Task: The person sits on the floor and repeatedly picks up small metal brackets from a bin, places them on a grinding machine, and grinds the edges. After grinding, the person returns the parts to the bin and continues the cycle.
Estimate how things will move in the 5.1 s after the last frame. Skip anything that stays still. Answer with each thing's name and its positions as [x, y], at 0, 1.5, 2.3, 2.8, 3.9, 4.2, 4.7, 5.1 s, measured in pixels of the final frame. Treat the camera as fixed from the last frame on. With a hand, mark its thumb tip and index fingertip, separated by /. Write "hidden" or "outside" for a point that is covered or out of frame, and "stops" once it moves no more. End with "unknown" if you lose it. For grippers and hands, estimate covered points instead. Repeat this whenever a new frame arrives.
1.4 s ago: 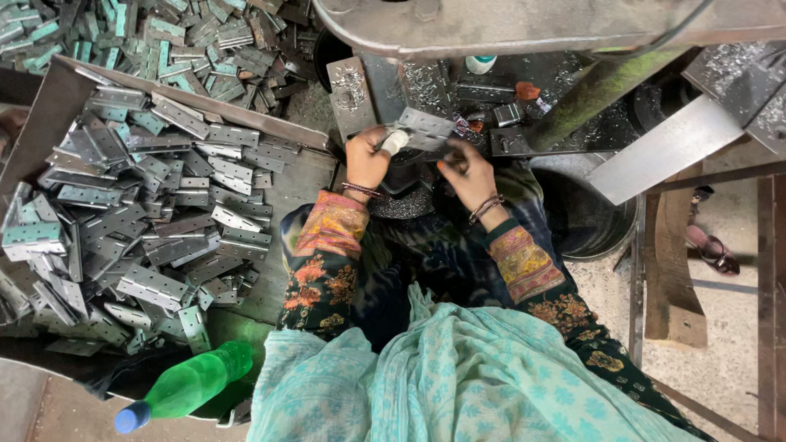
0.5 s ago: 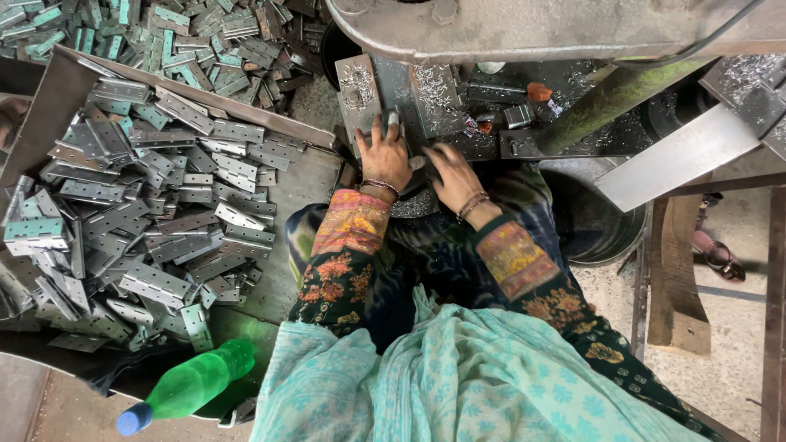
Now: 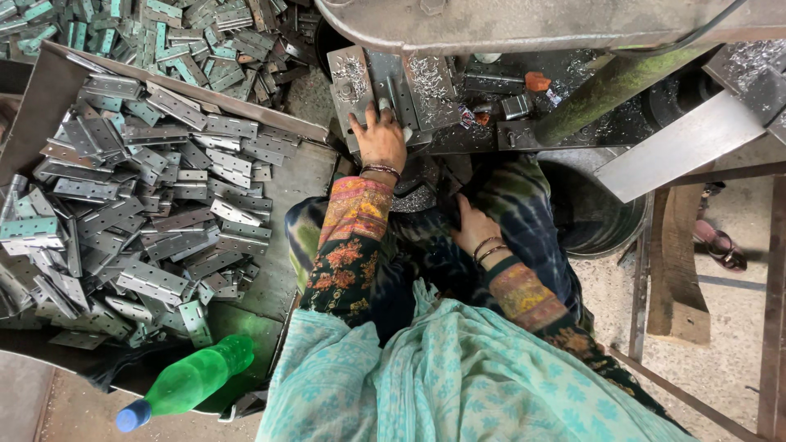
steel hinge with holes: [394, 106] [390, 90] [389, 77] stops
steel hinge with holes: [243, 238] [243, 238] [243, 238] [243, 238] [243, 238] [242, 240] [241, 243] [238, 195]
left hand: [396, 131]/[390, 131] [394, 130]/[392, 113] [396, 122]/[390, 115] [395, 116]/[390, 108] [263, 244]/[228, 247] [264, 245]/[229, 252] [260, 246]/[228, 254] [257, 207]/[215, 194]

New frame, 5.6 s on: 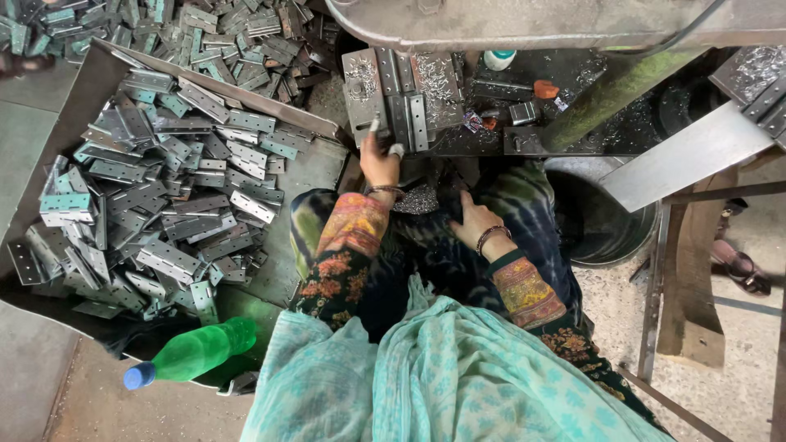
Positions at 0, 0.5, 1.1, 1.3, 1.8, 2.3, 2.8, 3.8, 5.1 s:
steel hinge with holes: [408, 123] [404, 113] [402, 101] [402, 99] [405, 95] [404, 93] [399, 84] [397, 76] [409, 124]
left hand: [395, 142]/[377, 120] [405, 136]/[398, 129] [399, 128]/[394, 123] [399, 131]/[396, 126] [403, 127]/[399, 122] [403, 125]/[401, 117] [403, 117]/[399, 108] [398, 109]/[396, 99] [408, 150]/[404, 145]
right hand: [453, 223]/[467, 187] [450, 226]/[467, 189] [452, 234]/[467, 201] [451, 233]/[467, 203] [451, 230]/[471, 205] [456, 227]/[471, 197] [450, 232]/[468, 200] [456, 228]/[471, 196] [451, 223]/[467, 192]

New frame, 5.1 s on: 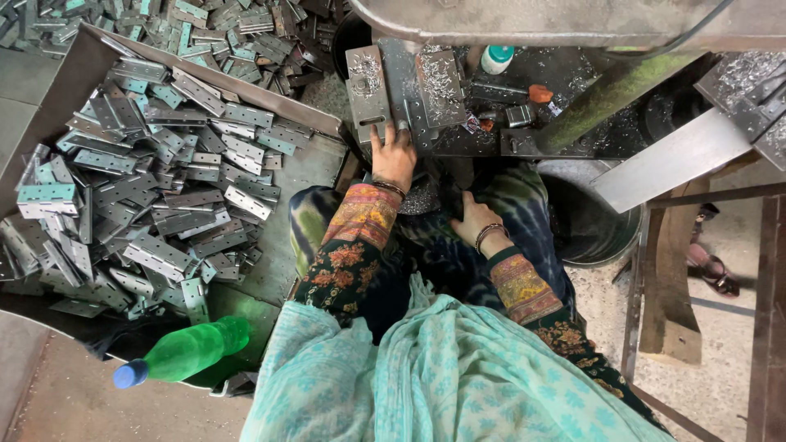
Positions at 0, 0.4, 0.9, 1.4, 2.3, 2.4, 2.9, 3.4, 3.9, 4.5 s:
steel hinge with holes: [410, 123] [408, 119] [429, 111] [407, 111] [399, 94] [401, 95] [399, 78] [395, 69] [399, 64] [389, 51]
machine lever with black grip: [453, 203] [460, 176] hidden hidden [449, 210] [453, 211] [451, 208] [453, 210] [455, 200] [452, 206]
left hand: [410, 150]/[405, 144] [405, 132]/[403, 120] [388, 113]/[379, 86] [419, 142]/[405, 123] [407, 125]/[397, 113] [405, 126]/[398, 113] [400, 119]/[397, 107] [394, 105]/[390, 89] [403, 108]/[398, 97] [402, 108]/[396, 86]
right hand: [452, 223]/[468, 191] [453, 187]/[469, 163] [450, 136]/[451, 117] [436, 175]/[436, 153] [446, 228]/[460, 198] [449, 229]/[464, 197] [445, 227]/[461, 197] [447, 227]/[465, 195] [457, 225]/[469, 191] [447, 220]/[464, 190]

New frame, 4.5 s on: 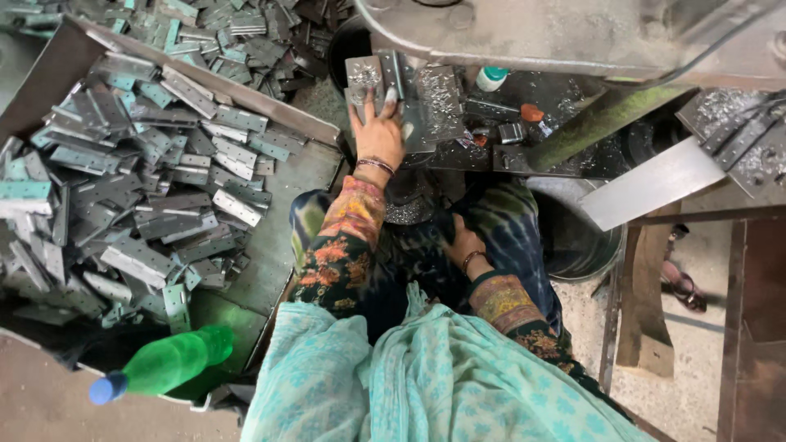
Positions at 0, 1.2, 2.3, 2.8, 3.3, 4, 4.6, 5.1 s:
steel hinge with holes: [237, 207] hidden hidden hidden hidden hidden [239, 195] [263, 203]
machine lever with black grip: [446, 226] [451, 243] stops
left hand: [404, 129]/[399, 107] [235, 301]/[215, 280] [327, 325]/[303, 307] [329, 317]/[308, 302] [325, 316]/[300, 299] [303, 298]/[282, 282] [245, 206]/[233, 198] [292, 227]/[289, 216]
right hand: [439, 238]/[457, 210] [350, 346]/[322, 316] [337, 305]/[333, 299] [340, 295]/[342, 289] [383, 234]/[389, 217] [363, 339]/[351, 327] [456, 253]/[451, 236] [452, 254]/[449, 229]

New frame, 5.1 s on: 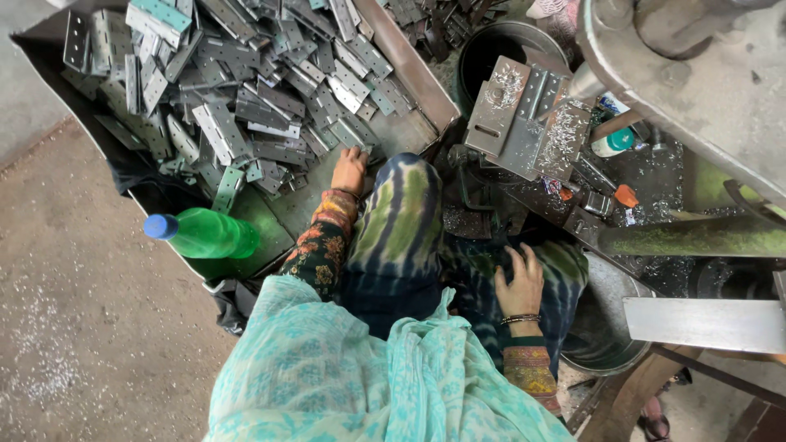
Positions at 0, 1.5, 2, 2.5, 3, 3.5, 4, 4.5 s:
steel hinge with holes: [354, 135] [371, 130] [556, 180] [529, 180] [521, 182] [520, 186] [519, 156] [528, 157]
left hand: [362, 170]/[365, 159] [374, 140]/[358, 118] [543, 199]/[544, 163] [525, 185]/[523, 158] [517, 180]/[511, 152] [500, 175]/[500, 150] [499, 150]/[498, 127] [517, 160]/[525, 142]
right hand: [499, 270]/[508, 248] [498, 266]/[517, 242] [533, 211]/[568, 194] [526, 212]/[531, 199] [520, 207]/[526, 196] [538, 204]/[539, 189] [510, 192]/[520, 178] [499, 193]/[521, 175]

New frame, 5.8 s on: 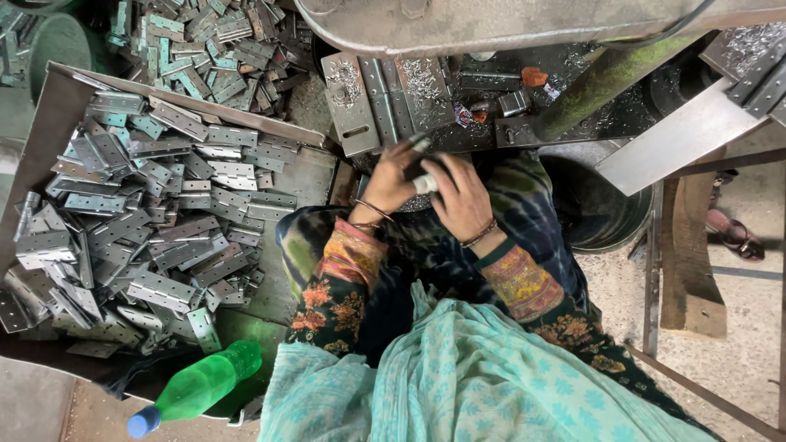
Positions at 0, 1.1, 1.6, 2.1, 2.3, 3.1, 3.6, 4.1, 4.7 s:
steel hinge with holes: [392, 117] [391, 113] [392, 113] [390, 97] [391, 88] [389, 87] [383, 85] [386, 84] [393, 133]
left hand: [433, 182]/[426, 141] [401, 141]/[390, 137] [400, 142]/[392, 141] [396, 129]/[389, 126] [393, 125]/[389, 121] [388, 114]/[384, 110] [381, 102]/[379, 97] [382, 108]/[379, 93] [395, 169]/[391, 162]
right hand: [437, 196]/[430, 165] [449, 234]/[460, 201] [452, 237]/[467, 206] [452, 224]/[466, 195] [449, 232]/[464, 202] [452, 234]/[465, 205] [453, 236]/[462, 204] [452, 234]/[462, 205] [444, 230]/[457, 196]

